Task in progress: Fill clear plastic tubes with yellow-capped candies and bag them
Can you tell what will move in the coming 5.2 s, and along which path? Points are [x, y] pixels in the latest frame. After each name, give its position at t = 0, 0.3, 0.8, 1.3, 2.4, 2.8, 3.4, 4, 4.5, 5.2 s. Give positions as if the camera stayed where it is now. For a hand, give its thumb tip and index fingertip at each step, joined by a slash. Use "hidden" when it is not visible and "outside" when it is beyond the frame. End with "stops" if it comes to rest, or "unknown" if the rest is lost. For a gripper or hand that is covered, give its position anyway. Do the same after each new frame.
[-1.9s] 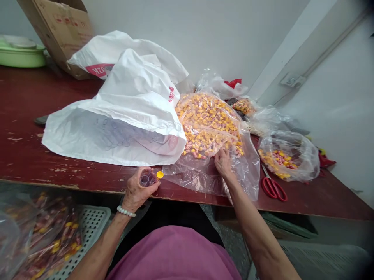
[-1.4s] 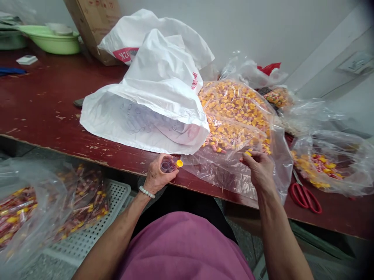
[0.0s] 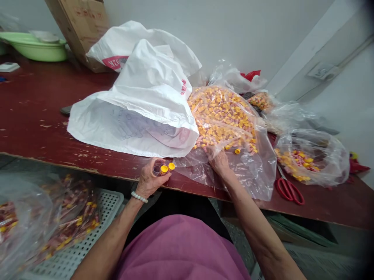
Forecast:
yellow-capped candy: hidden hidden hidden hidden hidden hidden hidden [220, 161] [159, 163] hidden
right hand: [209, 151]/[208, 150] [228, 161]/[227, 158] [172, 162]/[172, 152] [185, 170]/[182, 161] [166, 162]/[160, 154] [167, 168]/[160, 164] [221, 152]/[219, 152] [218, 161]/[219, 160] [162, 172]/[159, 168] [168, 172]/[175, 146]

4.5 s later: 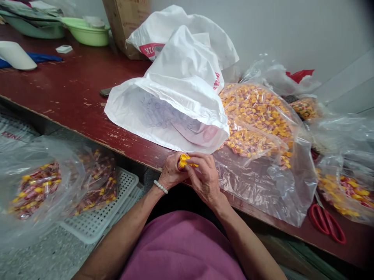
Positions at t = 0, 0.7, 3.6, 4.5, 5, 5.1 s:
left hand: [190, 167]/[187, 161] [191, 169]/[185, 161] [164, 152]/[175, 130] [215, 126]/[216, 121] [212, 132]/[216, 126] [213, 132]/[217, 127]
right hand: [187, 168]/[184, 163] [194, 169]/[206, 144] [263, 150]/[257, 153] [263, 137]/[262, 134] unknown

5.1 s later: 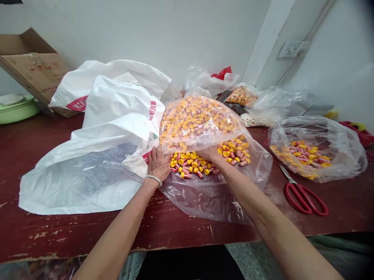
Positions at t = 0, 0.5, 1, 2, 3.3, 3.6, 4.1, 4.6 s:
left hand: [167, 162]/[170, 153] [134, 195]/[138, 182] [98, 181]/[94, 173] [103, 208]/[104, 192] [100, 189]/[97, 182] [104, 214]/[103, 194] [109, 220]/[103, 200] [114, 214]/[101, 200]
right hand: [192, 146]/[195, 140] [204, 159]/[203, 153] [198, 180]/[200, 169] [104, 194]/[106, 186] [112, 193]/[115, 187] [97, 206]/[102, 197] [99, 218]/[108, 189] [99, 217]/[102, 207]

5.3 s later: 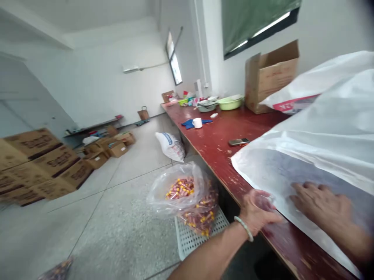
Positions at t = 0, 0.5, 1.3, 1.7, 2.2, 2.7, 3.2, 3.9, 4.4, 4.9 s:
bunch of clear plastic tubes: [264, 202] [258, 202] [332, 261] outside outside outside outside outside outside outside
left hand: [288, 221]/[272, 197] [277, 219]/[266, 200] outside/[344, 258] outside outside outside outside outside outside outside
right hand: [294, 197]/[295, 196] [301, 199]/[294, 189] outside/[373, 279] outside unknown

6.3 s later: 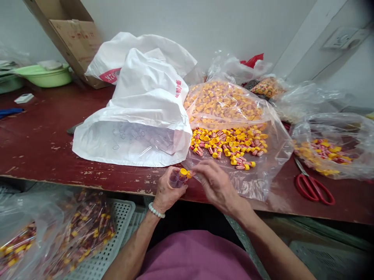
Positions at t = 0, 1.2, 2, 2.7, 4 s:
bunch of clear plastic tubes: [180, 177] [179, 174] [173, 180] [162, 174] [159, 175]
yellow-capped candy: [189, 176] [186, 172] [178, 171] [171, 170] hidden
left hand: [187, 185]/[182, 173] [184, 182]/[179, 172] [180, 189]/[176, 175] [170, 181]/[164, 173] [173, 187]/[169, 178]
right hand: [201, 174]/[192, 169] [216, 153]/[214, 153] unknown

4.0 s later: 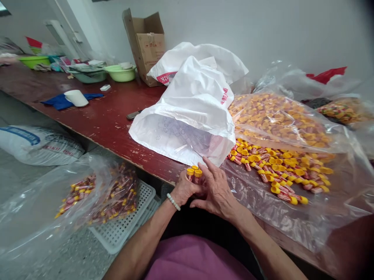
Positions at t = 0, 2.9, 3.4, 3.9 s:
right hand: [190, 202]/[197, 165] [193, 163]/[188, 159] [200, 156]/[197, 150] [196, 155]/[195, 150]

